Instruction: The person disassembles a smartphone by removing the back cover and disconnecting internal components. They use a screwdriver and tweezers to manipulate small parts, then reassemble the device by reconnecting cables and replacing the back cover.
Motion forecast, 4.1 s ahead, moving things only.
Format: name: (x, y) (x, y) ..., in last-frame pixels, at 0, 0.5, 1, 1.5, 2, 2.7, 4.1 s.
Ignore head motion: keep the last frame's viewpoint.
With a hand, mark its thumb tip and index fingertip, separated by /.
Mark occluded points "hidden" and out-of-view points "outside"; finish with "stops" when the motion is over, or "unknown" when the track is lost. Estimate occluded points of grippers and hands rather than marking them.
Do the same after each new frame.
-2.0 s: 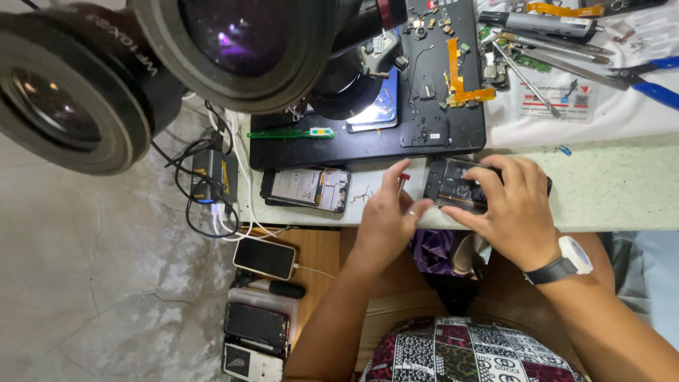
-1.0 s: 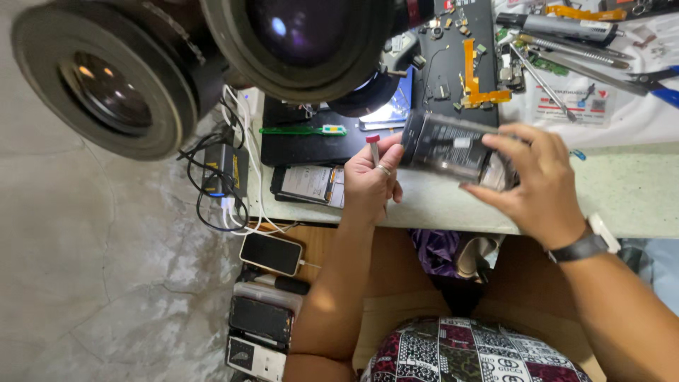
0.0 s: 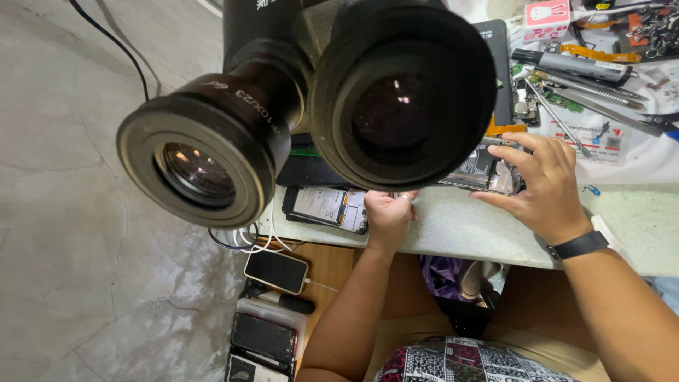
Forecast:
opened smartphone with black battery: (469, 166) (475, 173) (475, 175) (506, 230) (511, 224) (511, 224) (486, 240)
red-capped precision screwdriver: hidden hidden hidden (415, 224) (440, 200) (425, 188) (425, 188)
metal tweezers: (557, 117) (557, 117) (557, 117) (557, 117) (557, 117) (568, 123) (449, 271)
small black phone speaker cover: hidden hidden hidden (447, 222) (457, 218) (457, 218) (465, 205)
left hand: (416, 186)/(419, 191) (411, 193)/(415, 203) (413, 187)/(414, 194) (448, 245)/(438, 224) (427, 202)/(439, 186) (422, 203)/(431, 192) (445, 268)/(456, 255)
right hand: (475, 197)/(494, 149) (475, 197)/(497, 151) (477, 202)/(498, 156) (520, 260)/(528, 212) (534, 233)/(546, 203) (583, 148)/(587, 153) (474, 279)/(485, 233)

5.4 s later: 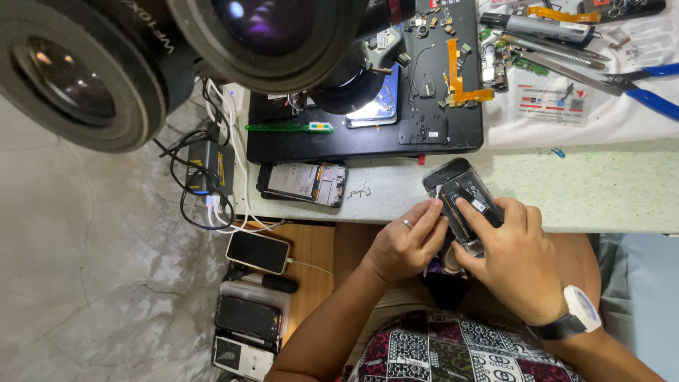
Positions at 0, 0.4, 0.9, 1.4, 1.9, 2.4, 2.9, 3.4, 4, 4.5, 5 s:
opened smartphone with black battery: (468, 207) (467, 208) (480, 192) (492, 188) stops
metal tweezers: (436, 202) (435, 203) (399, 236) (422, 164) (413, 164) hidden hidden hidden hidden (414, 161) (418, 167)
small black phone speaker cover: (446, 173) (444, 174) (430, 191) (436, 191) (436, 191) (443, 187) (449, 204) (451, 204) (436, 186) (423, 171) (429, 176)
left hand: (437, 232)/(442, 214) (432, 232)/(440, 216) (399, 207)/(408, 193) (407, 173)/(413, 158) (448, 227)/(441, 194) (443, 225)/(453, 197) (443, 229)/(468, 194) (442, 227)/(474, 196) (452, 207)/(446, 192) (400, 163)/(399, 156) (405, 167)/(406, 158)
right hand: (458, 247)/(459, 203) (458, 249)/(459, 204) (505, 224)/(476, 193) (443, 221)/(443, 191) (454, 222)/(455, 199) (458, 220)/(464, 193) (464, 217)/(482, 194) (463, 215)/(483, 192) (462, 215)/(475, 194) (452, 214)/(462, 196) (454, 213)/(461, 193)

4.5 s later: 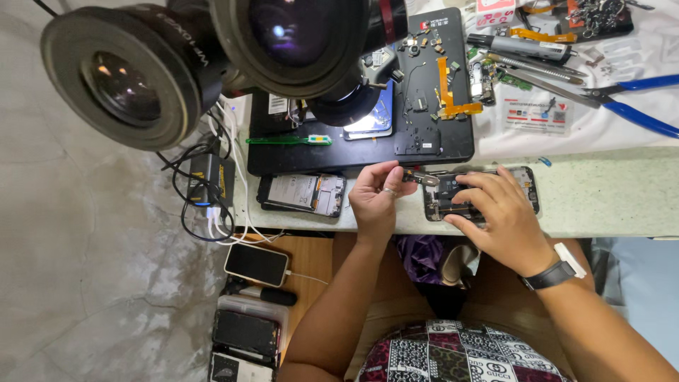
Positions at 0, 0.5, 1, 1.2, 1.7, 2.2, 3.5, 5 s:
opened smartphone with black battery: (481, 194) (481, 194) (481, 194) (481, 194) (481, 194) (481, 194) (495, 190) (494, 201)
metal tweezers: (412, 169) (416, 174) (420, 176) (422, 175) (422, 174) (423, 175) (410, 183) (410, 183)
small black phone speaker cover: (421, 178) (426, 183) (436, 196) (473, 167) (528, 97) (508, 87) (549, 72) (540, 78)
left hand: (398, 171)/(398, 165) (403, 175)/(404, 167) (420, 187)/(420, 182) (412, 180)/(415, 178) (418, 181)/(419, 181) (424, 182)/(425, 180) (474, 227)/(471, 204) (437, 209)/(451, 202)
right hand: (450, 219)/(459, 202) (452, 218)/(458, 199) (449, 209)/(451, 197) (485, 190)/(490, 184) (522, 114)/(538, 121) (511, 112)/(530, 117) (555, 95)/(568, 103) (548, 107)/(559, 110)

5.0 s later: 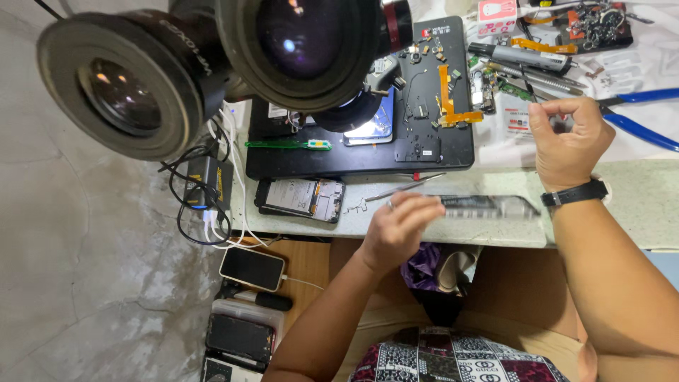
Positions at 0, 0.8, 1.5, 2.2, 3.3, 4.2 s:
opened smartphone with black battery: (483, 207) (472, 202) stops
small black phone speaker cover: (529, 87) (527, 84) (412, 153) stops
left hand: (427, 214)/(441, 208) (428, 235)/(442, 222) (416, 206)/(419, 198) (389, 193)/(387, 185) (385, 195)/(400, 180) (388, 194)/(400, 182)
right hand: (537, 116)/(548, 119) (536, 118)/(548, 118) (432, 156)/(437, 151) (444, 232)/(449, 200) (446, 232)/(456, 191) (444, 231)/(452, 191)

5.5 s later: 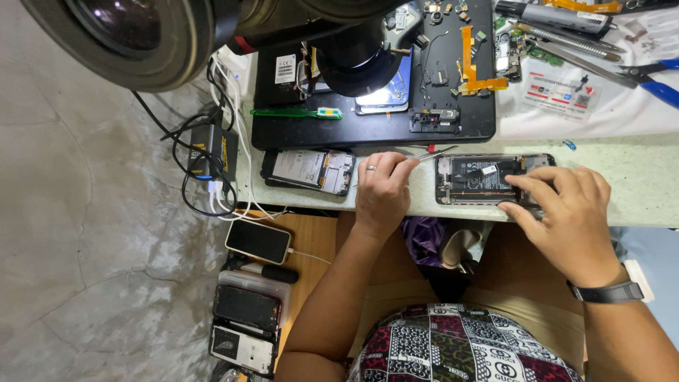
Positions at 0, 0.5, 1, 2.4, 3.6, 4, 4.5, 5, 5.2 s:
right hand: (505, 208)/(513, 183) (505, 209)/(513, 184) (503, 214)/(499, 198) (525, 156)/(535, 138) (478, 193)/(477, 181) (463, 204)/(462, 188) (463, 204)/(462, 189) (473, 202)/(473, 188) (530, 188)/(539, 170)

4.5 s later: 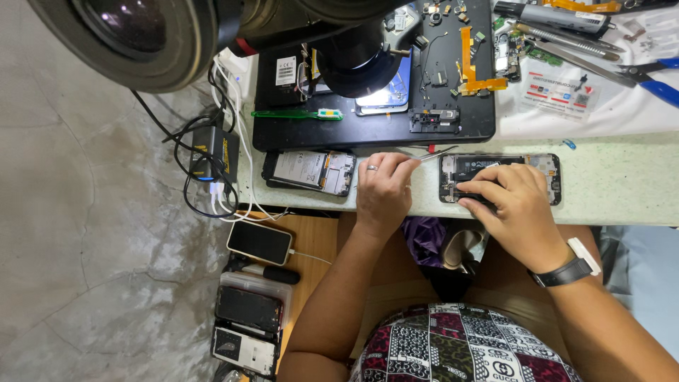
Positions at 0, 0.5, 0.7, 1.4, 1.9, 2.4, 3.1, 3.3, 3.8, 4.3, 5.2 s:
opened smartphone with black battery: (500, 178) (500, 178) (500, 178) (506, 181) (511, 179) (513, 179) (506, 176) (506, 173) (498, 174) (499, 181) (484, 185)
left hand: (403, 173)/(416, 160) (403, 173)/(417, 160) (406, 173)/(416, 161) (462, 211)/(471, 198) (497, 190)/(494, 173) (486, 174)/(489, 164) (480, 201)/(468, 169) (470, 198)/(460, 154) (462, 194)/(446, 169) (465, 197)/(450, 178) (444, 190)/(434, 174)
right hand: (463, 204)/(462, 189) (473, 202)/(473, 188) (530, 187)/(540, 169) (539, 213)/(559, 157) (539, 212)/(561, 158) (542, 216)/(553, 159) (537, 212)/(562, 160) (539, 202)/(575, 147) (527, 189)/(562, 148) (531, 191)/(565, 160) (506, 208)/(529, 165)

